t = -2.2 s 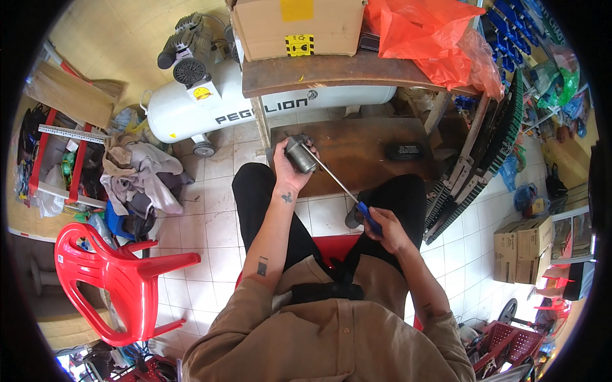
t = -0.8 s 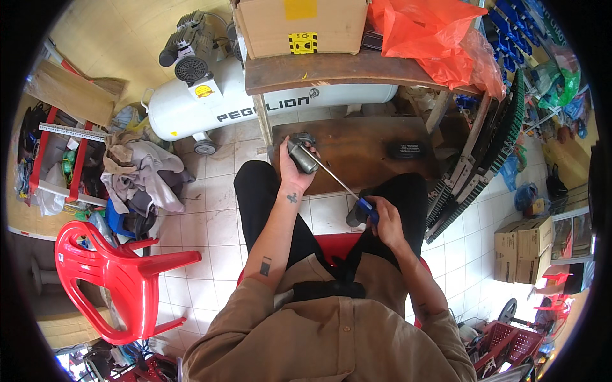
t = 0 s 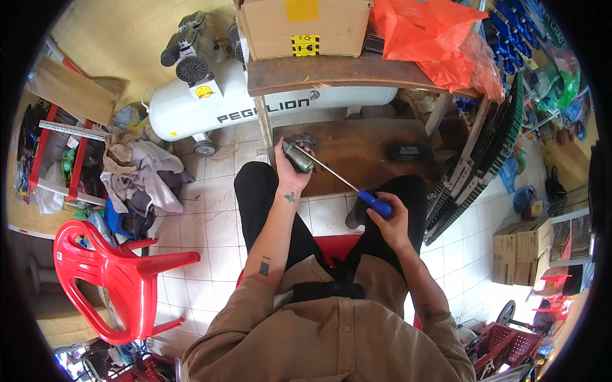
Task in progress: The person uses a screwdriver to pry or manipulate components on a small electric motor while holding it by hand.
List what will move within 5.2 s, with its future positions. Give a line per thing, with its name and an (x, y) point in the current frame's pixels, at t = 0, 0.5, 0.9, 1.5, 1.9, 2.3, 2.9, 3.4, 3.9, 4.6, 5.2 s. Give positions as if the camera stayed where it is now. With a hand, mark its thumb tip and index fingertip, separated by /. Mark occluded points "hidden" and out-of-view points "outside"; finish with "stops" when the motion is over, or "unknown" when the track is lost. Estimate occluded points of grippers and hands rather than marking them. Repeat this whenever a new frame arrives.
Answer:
right hand: (373, 207)/(380, 190) (376, 206)/(380, 191) (376, 206)/(378, 194) (375, 206)/(380, 189) (377, 207)/(377, 194) (373, 206)/(371, 197) (376, 207)/(368, 203) (376, 204)/(368, 197) (382, 198)/(372, 194) (375, 208)/(373, 198) (379, 204)/(377, 193)

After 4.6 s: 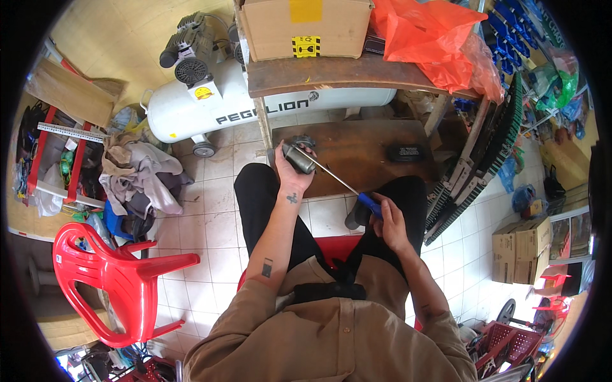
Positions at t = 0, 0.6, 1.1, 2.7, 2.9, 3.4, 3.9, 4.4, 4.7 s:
right hand: (376, 209)/(374, 199) (380, 205)/(377, 194) (387, 202)/(376, 198) (386, 201)/(373, 198) (384, 202)/(373, 198) (380, 206)/(375, 199) (386, 200)/(373, 200) (377, 206)/(373, 197) (380, 206)/(379, 197)

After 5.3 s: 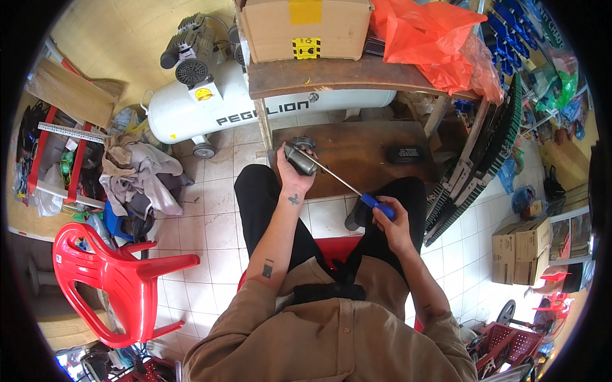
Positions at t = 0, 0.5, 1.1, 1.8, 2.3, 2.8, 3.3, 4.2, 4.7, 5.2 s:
long blue-handled screwdriver: (352, 188) (352, 189) (351, 189) (350, 188) (350, 189) (356, 185) (358, 183) (356, 186) (354, 192) (357, 176)
left hand: (284, 142)/(298, 146) (283, 143)/(297, 146) (282, 143)/(296, 146) (282, 142)/(297, 146) (278, 139)/(300, 138) (293, 140)/(301, 132) (294, 141)/(299, 135) (297, 144)/(300, 141) stops
right hand: (379, 206)/(376, 199) (377, 209)/(374, 203) (382, 204)/(372, 201) (376, 208)/(376, 195) (375, 207)/(374, 199) (386, 203)/(375, 201) (380, 207)/(381, 197) (376, 209)/(378, 198) (372, 216)/(373, 205) (367, 198)/(371, 200)

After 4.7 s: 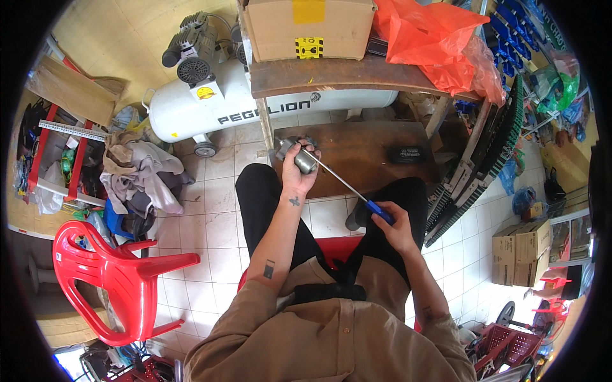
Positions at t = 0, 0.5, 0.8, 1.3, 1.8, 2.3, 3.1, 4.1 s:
long blue-handled screwdriver: (356, 192) (358, 176) (354, 152) (359, 153) (350, 135) stops
small dark screw: hidden hidden hidden hidden hidden hidden (324, 151) (332, 164)
left hand: (298, 144)/(299, 142) (298, 144)/(300, 143) (297, 145)/(298, 142) (304, 147)/(304, 146) (306, 148)/(310, 145) (297, 145)/(310, 143) (286, 144)/(306, 140) (273, 145)/(293, 141)
right hand: (373, 216)/(374, 206) (368, 199)/(373, 200) (355, 167)/(362, 168) (359, 169)/(370, 165) (316, 154)/(311, 144) (316, 149)/(314, 144) (330, 154)/(330, 150) (365, 168)/(367, 165)

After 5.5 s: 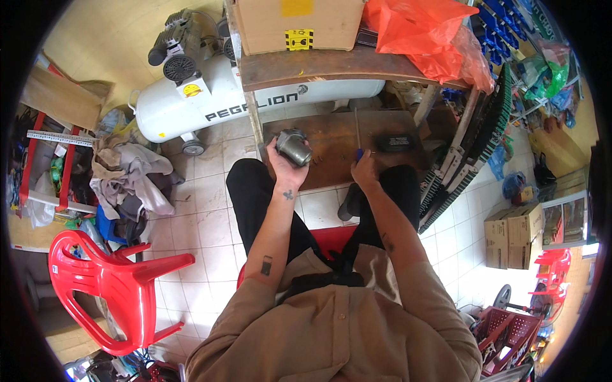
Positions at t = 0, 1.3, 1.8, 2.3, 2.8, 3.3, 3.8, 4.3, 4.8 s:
small metal electric motor: (294, 147) (304, 149) (307, 150) (308, 150) (305, 149) stops
long blue-handled screwdriver: (359, 142) (362, 176) (355, 175) (357, 175) (362, 177) (360, 180) (368, 178) (371, 174) (365, 174)
left hand: (274, 136)/(290, 133) (288, 130)/(305, 134) (292, 131)/(309, 137) (293, 131)/(309, 137) (288, 131)/(309, 134) (286, 134)/(306, 137) (287, 137)/(305, 139) (286, 136)/(305, 137) (283, 136)/(301, 136)
right hand: (354, 161)/(364, 155) (369, 209)/(368, 207) (366, 208)/(367, 206) (367, 208)/(367, 205) (366, 211)/(364, 204) (371, 205)/(359, 218) (367, 210)/(371, 202) (379, 203)/(381, 193) (378, 206)/(384, 188)

